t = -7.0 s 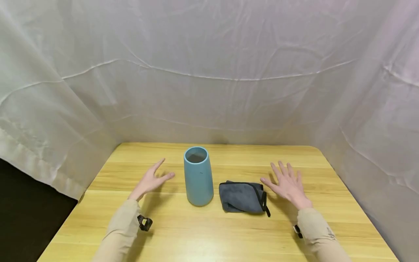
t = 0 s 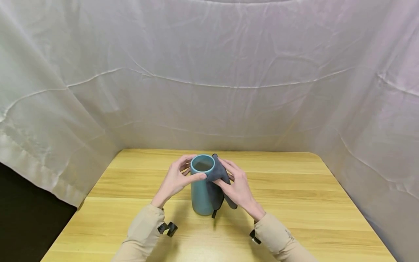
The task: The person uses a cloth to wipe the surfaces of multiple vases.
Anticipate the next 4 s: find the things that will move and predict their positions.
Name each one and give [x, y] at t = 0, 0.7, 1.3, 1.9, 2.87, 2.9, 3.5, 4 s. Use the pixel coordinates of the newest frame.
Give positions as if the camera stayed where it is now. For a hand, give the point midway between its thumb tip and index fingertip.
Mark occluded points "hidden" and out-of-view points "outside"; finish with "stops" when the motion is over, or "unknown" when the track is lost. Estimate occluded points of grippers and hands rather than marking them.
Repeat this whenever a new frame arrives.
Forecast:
dark gray cloth: [220, 183] [222, 188] [223, 194] [223, 187] [221, 184] [221, 184] [222, 194] [223, 191]
right hand: [215, 168] [217, 175] [217, 179] [217, 173] [216, 169] [216, 169] [217, 182] [217, 176]

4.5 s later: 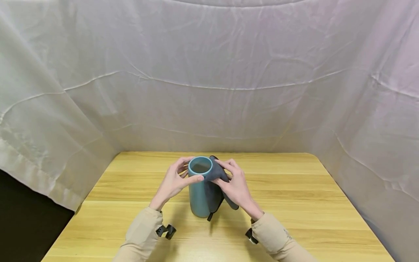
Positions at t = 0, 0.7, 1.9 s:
dark gray cloth: [218, 185] [219, 186] [221, 195]
right hand: [213, 169] [214, 172] [215, 182]

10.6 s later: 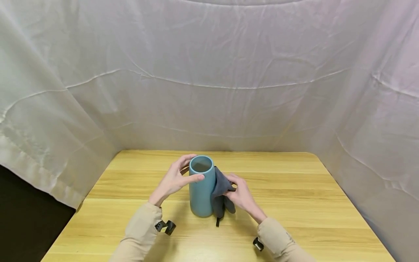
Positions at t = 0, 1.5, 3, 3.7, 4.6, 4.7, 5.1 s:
dark gray cloth: [221, 193] [221, 193] [221, 182] [222, 192] [220, 181] stops
right hand: [220, 183] [220, 185] [220, 170] [222, 182] [220, 169] stops

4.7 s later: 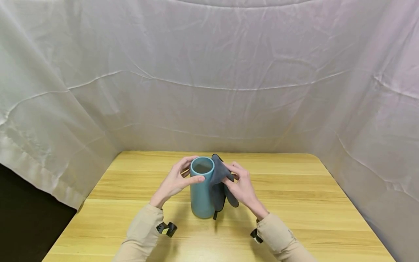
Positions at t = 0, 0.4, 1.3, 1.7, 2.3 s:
dark gray cloth: [221, 182] [221, 183] [222, 193] [222, 193] [221, 182]
right hand: [220, 169] [220, 170] [223, 182] [223, 180] [221, 169]

